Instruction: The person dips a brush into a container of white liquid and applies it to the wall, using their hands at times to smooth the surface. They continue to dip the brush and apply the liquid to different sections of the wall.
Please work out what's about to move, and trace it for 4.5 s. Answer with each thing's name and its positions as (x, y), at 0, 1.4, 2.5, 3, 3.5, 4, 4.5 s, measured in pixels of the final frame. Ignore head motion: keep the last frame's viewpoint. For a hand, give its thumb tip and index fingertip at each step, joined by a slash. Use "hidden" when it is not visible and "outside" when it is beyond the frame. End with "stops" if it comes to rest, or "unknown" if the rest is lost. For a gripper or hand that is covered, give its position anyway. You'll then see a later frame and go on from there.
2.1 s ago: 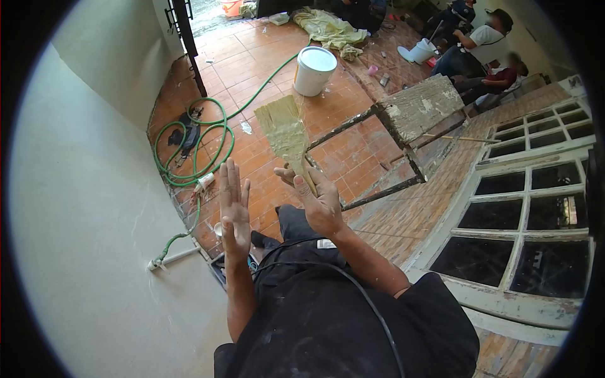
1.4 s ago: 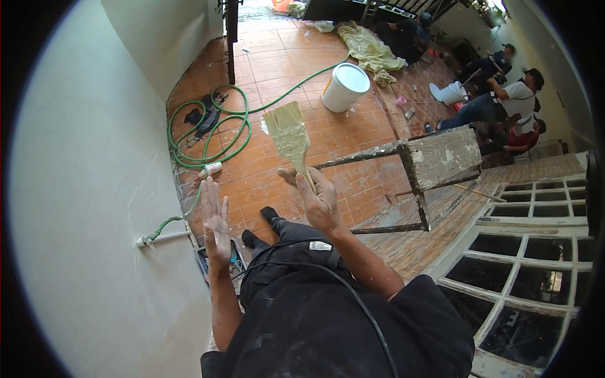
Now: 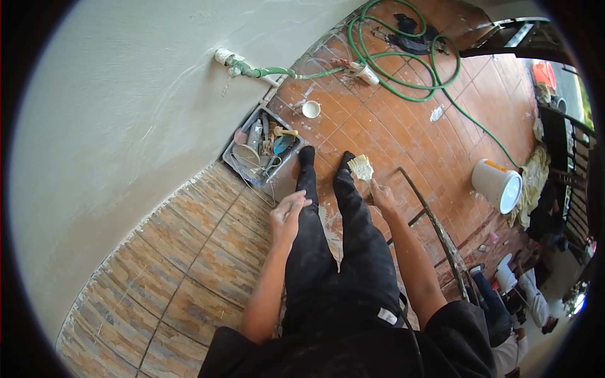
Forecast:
paint-covered flat paintbrush: (363, 171) (312, 112) stops
left hand: (300, 199)/(303, 194) (268, 107)/(267, 103) (263, 107)/(263, 103) (263, 103)/(262, 99) (252, 110)/(250, 107) (265, 109)/(263, 106) (267, 108)/(266, 105)
right hand: (372, 177)/(365, 194) (318, 108)/(323, 109) (323, 103)/(330, 103) (325, 110)/(327, 107) (324, 114)/(326, 112) stops

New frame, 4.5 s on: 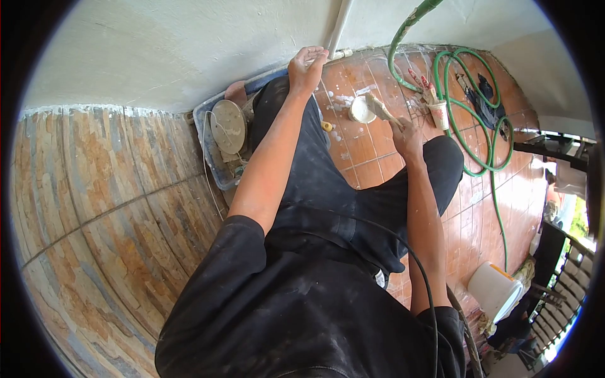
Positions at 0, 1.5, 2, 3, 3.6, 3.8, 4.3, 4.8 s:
paint-covered flat paintbrush: (381, 111) (381, 117) (379, 117) (376, 99) outside hidden (200, 40) hidden
left hand: (323, 53)/(322, 50) (317, 49)/(315, 47) (315, 49)/(315, 48) (300, 50)/(299, 50) (249, 70)/(245, 67) (243, 74)/(237, 71) (268, 81)/(262, 80) (286, 85)/(284, 79)
right hand: (392, 122)/(395, 124) (391, 124)/(395, 126) (390, 124)/(394, 124) (395, 114)/(390, 122) outside unknown

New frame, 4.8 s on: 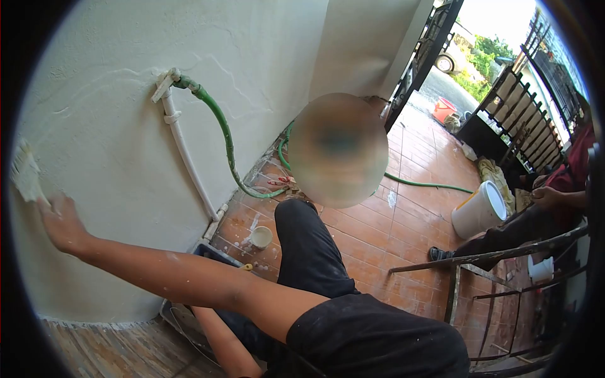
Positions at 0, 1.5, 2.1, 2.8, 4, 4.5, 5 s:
paint-covered flat paintbrush: (29, 181) (229, 189) (237, 205) (222, 238) (231, 235) (233, 241) (221, 283)
left hand: (203, 259)/(199, 256) (207, 237)/(159, 224) (226, 295)/(182, 239) (248, 294)/(216, 258) (247, 290)/(207, 252) (234, 290)/(197, 253) (165, 237)/(175, 233)
right hand: (44, 192)/(51, 211) (246, 201)/(248, 216) (255, 219)/(256, 234) (240, 251)/(248, 265) (249, 249)/(256, 266) (249, 251)/(262, 261) (240, 290)/(249, 296)

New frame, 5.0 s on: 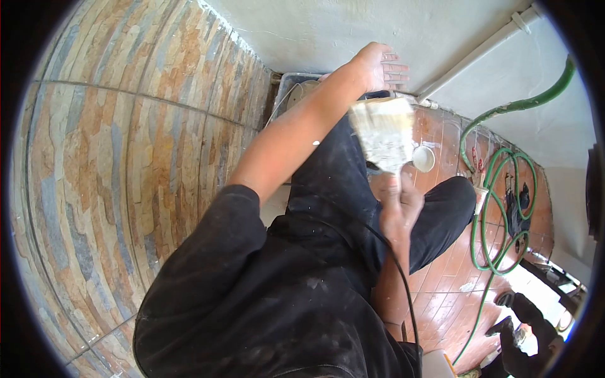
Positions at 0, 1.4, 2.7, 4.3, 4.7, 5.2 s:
paint-covered flat paintbrush: (388, 144) outside hidden hidden (419, 79) (425, 102)
left hand: (394, 50)/(402, 61) (289, 88)/(282, 84) (394, 141)/(394, 116) (300, 159)/(289, 142) (294, 140)/(281, 115) (307, 147)/(301, 114)
right hand: (390, 174)/(382, 185) (420, 15)/(397, 47) unknown

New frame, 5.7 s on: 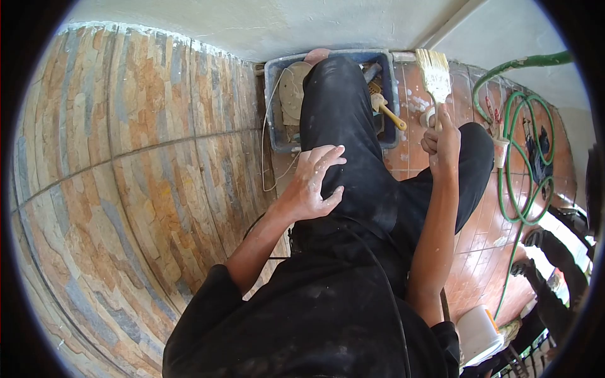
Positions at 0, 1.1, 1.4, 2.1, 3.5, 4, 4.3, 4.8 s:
paint-covered flat paintbrush: (437, 81) (436, 89) (423, 83) (520, 108) (519, 45) outside hidden hidden
left hand: (339, 186)/(338, 143) (320, 198)/(309, 159) (324, 197)/(306, 153) (492, 169)/(518, 146) (392, 43)/(390, 21) (276, 71)/(268, 61) (284, 47)/(272, 36) outside
right hand: (443, 106)/(435, 119) (439, 113)/(430, 124) (428, 110)/(415, 128) (509, 176)/(461, 187) (514, 117)/(479, 136) (486, 37)/(453, 77) unknown

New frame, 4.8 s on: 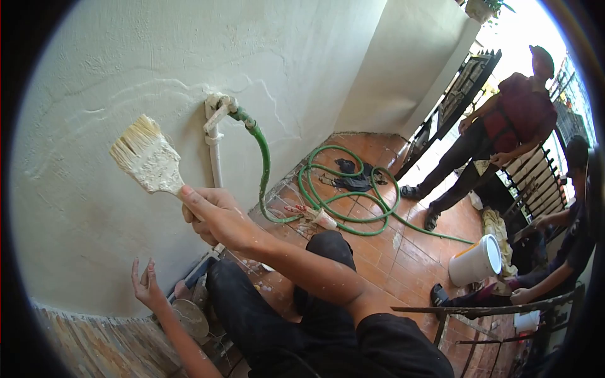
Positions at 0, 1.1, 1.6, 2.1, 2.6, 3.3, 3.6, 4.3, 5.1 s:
paint-covered flat paintbrush: (155, 164) (82, 92) (62, 113) (138, 242) (114, 240) (138, 264) (80, 217) (97, 231) (134, 253)
left hand: (148, 267)/(135, 259) (180, 322)/(170, 321) (143, 308)/(116, 316) (141, 312)/(115, 319) (126, 309)/(97, 318) (114, 308)/(82, 319) (118, 322)/(74, 311) (116, 351)/(83, 309) (201, 337)/(181, 339)
right hand: (185, 186)/(192, 218) (100, 121)/(102, 168) (79, 132)/(84, 173) (149, 252)/(161, 272) (126, 255)/(139, 272) (150, 276)/(163, 279) (97, 235)/(119, 242) (114, 246)/(133, 252) (145, 258)/(158, 257)

